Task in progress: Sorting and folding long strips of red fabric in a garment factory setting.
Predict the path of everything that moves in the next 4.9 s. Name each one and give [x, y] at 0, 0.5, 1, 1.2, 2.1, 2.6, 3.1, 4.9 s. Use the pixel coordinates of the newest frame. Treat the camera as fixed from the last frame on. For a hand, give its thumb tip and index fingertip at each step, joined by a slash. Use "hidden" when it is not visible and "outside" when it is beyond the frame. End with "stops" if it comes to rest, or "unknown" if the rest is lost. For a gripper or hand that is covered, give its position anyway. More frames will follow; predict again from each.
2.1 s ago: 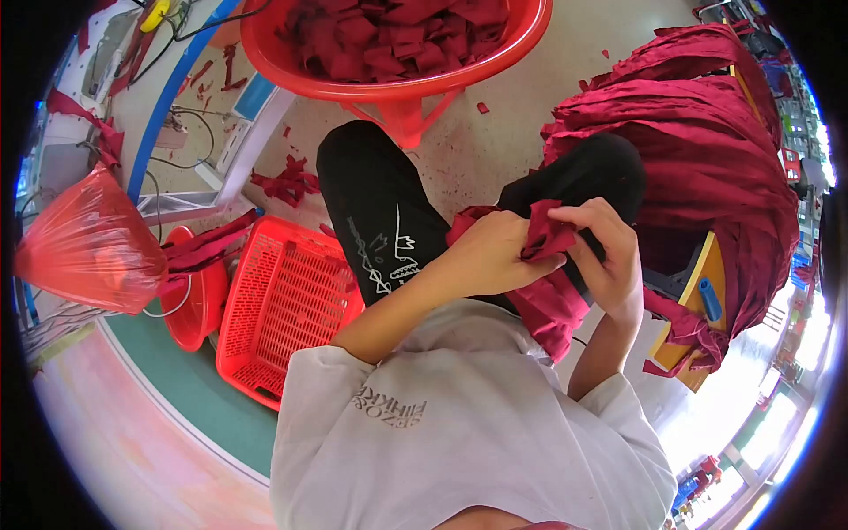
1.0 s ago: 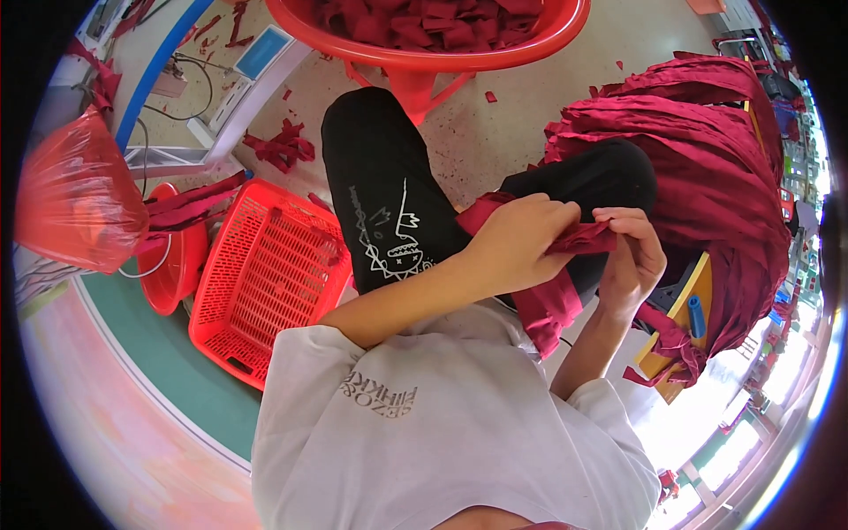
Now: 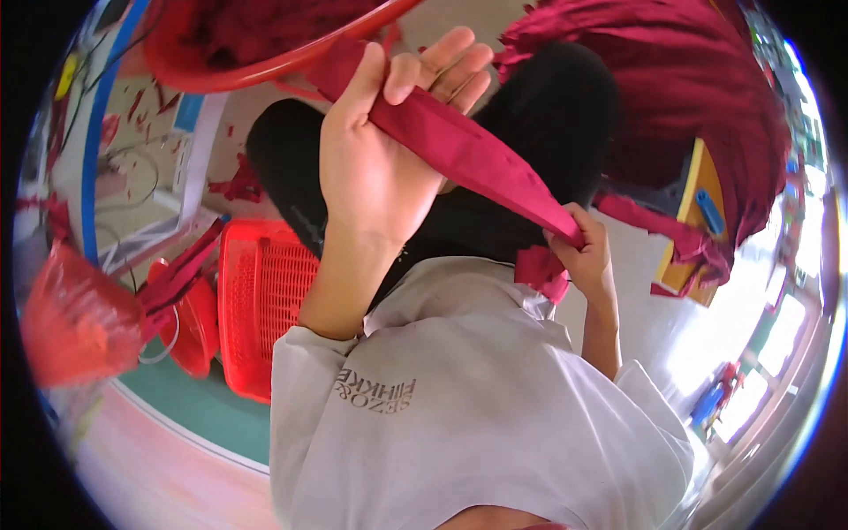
bundle of red fabric strips: [497, 172] [511, 211] [478, 245] [477, 232] [613, 265] [673, 224] [779, 138] hidden
left hand: [368, 49]/[393, 91] [375, 21]/[359, 70] [262, 32]/[246, 72] [272, 40]/[259, 76] unknown
right hand: [548, 238]/[551, 222] [603, 306]/[605, 299] [614, 375]/[611, 376] [555, 299]/[558, 300] [539, 246]/[570, 210] [654, 388]/[657, 387] unknown

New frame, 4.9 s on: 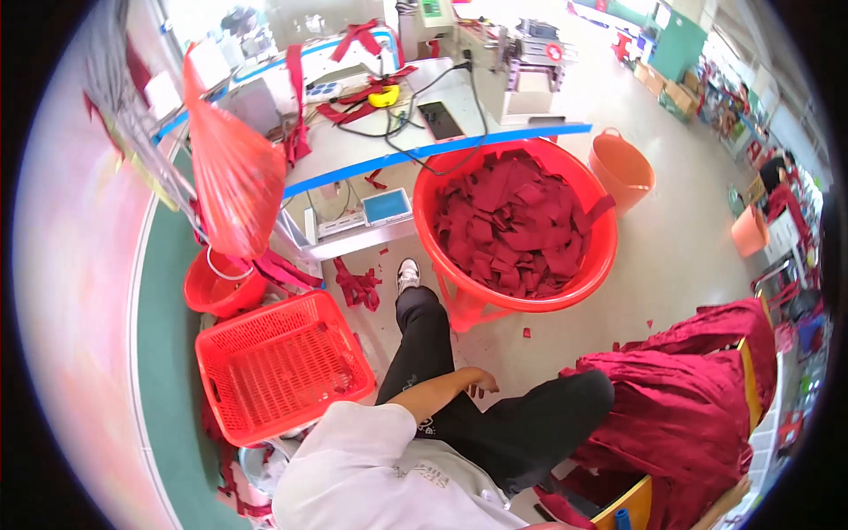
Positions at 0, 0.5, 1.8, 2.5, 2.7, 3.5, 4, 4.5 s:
long red fabric strip: hidden hidden hidden [487, 187] [484, 180] [479, 186] [471, 197] [533, 255]
left hand: [493, 393]/[487, 394] [466, 367]/[467, 370] [490, 252]/[482, 257] [465, 200]/[454, 196] [482, 161]/[479, 162] unknown
right hand: [740, 475]/[751, 465] [740, 468]/[749, 457] [543, 270]/[546, 275] [540, 268]/[542, 275] [538, 265]/[541, 270] [539, 262]/[549, 252] [500, 280]/[505, 267] [479, 284]/[479, 268]

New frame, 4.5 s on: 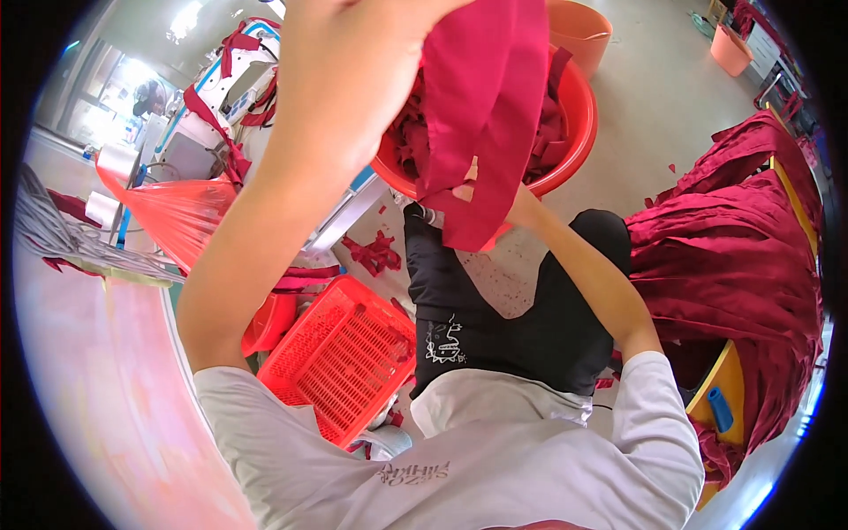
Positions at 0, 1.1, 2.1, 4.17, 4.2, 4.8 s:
long red fabric strip: [490, 132] [259, 170] [522, 249] [493, 271] stops
left hand: outside [39, 260]/[30, 247] [421, 307]/[433, 288] unknown
right hand: [466, 191]/[460, 175] [509, 166]/[514, 137] [502, 265]/[484, 272] [513, 232]/[507, 234] stops

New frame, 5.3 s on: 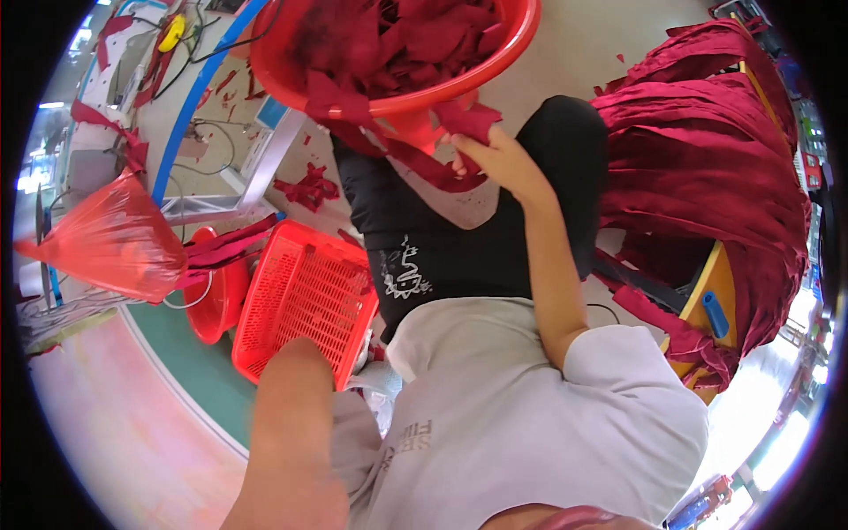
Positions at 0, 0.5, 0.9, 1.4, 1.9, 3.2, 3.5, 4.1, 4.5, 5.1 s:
long red fabric strip: [444, 178] [451, 179] [443, 178] [407, 154] [410, 169] [435, 171] [429, 168] [419, 166] [418, 172] [387, 201]
right hand: [456, 139]/[447, 146] [449, 143]/[449, 154] [447, 153]/[451, 169] [445, 153]/[444, 166] [420, 211]/[428, 225] [402, 255]/[402, 258] [401, 261]/[400, 265] [398, 215]/[398, 236] [396, 247]/[399, 247] [431, 206]/[426, 194]

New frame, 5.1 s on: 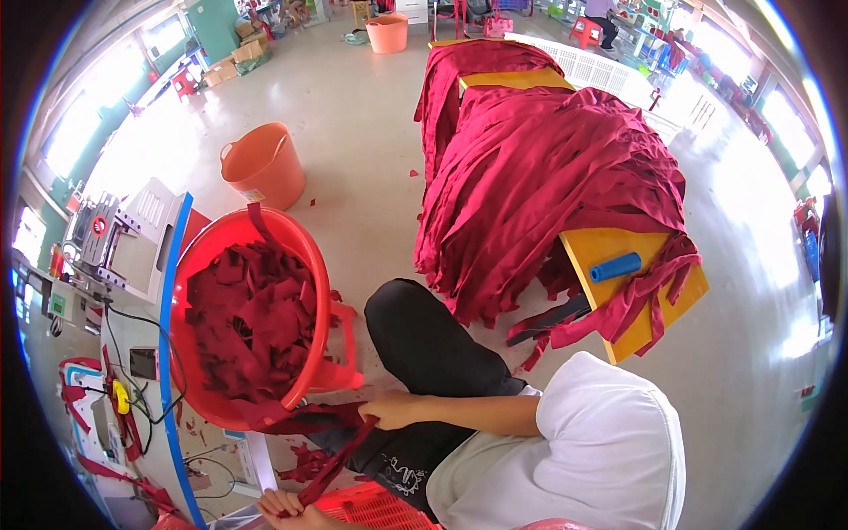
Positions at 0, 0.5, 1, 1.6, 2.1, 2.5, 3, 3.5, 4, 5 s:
long red fabric strip: [347, 444] [408, 324] [516, 319] [527, 307] [534, 316] [507, 315] [503, 322] [490, 348] [460, 399] [420, 443]
long red fabric strip: hidden hidden [356, 258] [352, 260] [338, 263] [312, 246] stops
left hand: [257, 507]/[275, 516] outside outside outside outside outside outside [262, 529]/outside [351, 450]/[363, 466] [362, 420]/[373, 431]
right hand: [378, 422]/[368, 418] [410, 270]/[411, 247] [572, 167]/[567, 163] [588, 146]/[583, 152] [568, 139]/[562, 146] [519, 168]/[515, 172] [474, 208]/[465, 209] [450, 259]/[445, 259] [477, 354]/[477, 349] [486, 440]/[483, 482]

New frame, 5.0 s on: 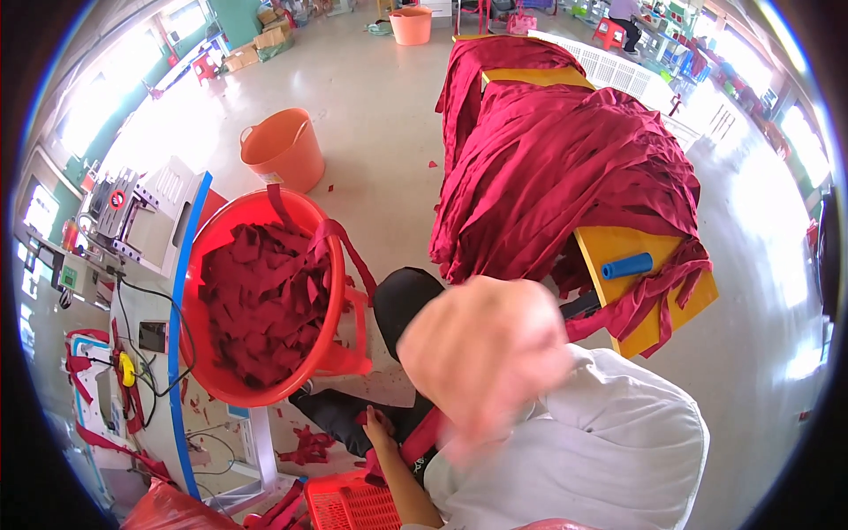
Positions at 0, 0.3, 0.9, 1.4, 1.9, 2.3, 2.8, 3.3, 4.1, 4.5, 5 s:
long red fabric strip: [421, 435] [426, 433] [459, 408] [458, 408] [458, 403] [458, 404] [461, 396] [460, 400] [446, 396] [433, 413] [394, 440]
long red fabric strip: [333, 228] [333, 228] [333, 228] [333, 228] [333, 228] [333, 228] [333, 228] [333, 228] [328, 253] [336, 292] [353, 404]
left hand: [365, 410]/[376, 421] [364, 412]/[376, 419] [366, 411]/[378, 418] [368, 411]/[381, 417] [370, 408]/[383, 414] [368, 410]/[381, 416] [367, 404]/[380, 409] [367, 406]/[381, 410] [365, 413]/[378, 415] [357, 405]/[380, 403] [297, 418]/[318, 424]
right hand: [474, 405]/[469, 446] [564, 502]/outside [654, 411]/[660, 438] [471, 495]/outside outside outside outside outside [319, 238]/[310, 228] [368, 310]/[348, 294] [467, 321]/[457, 320]

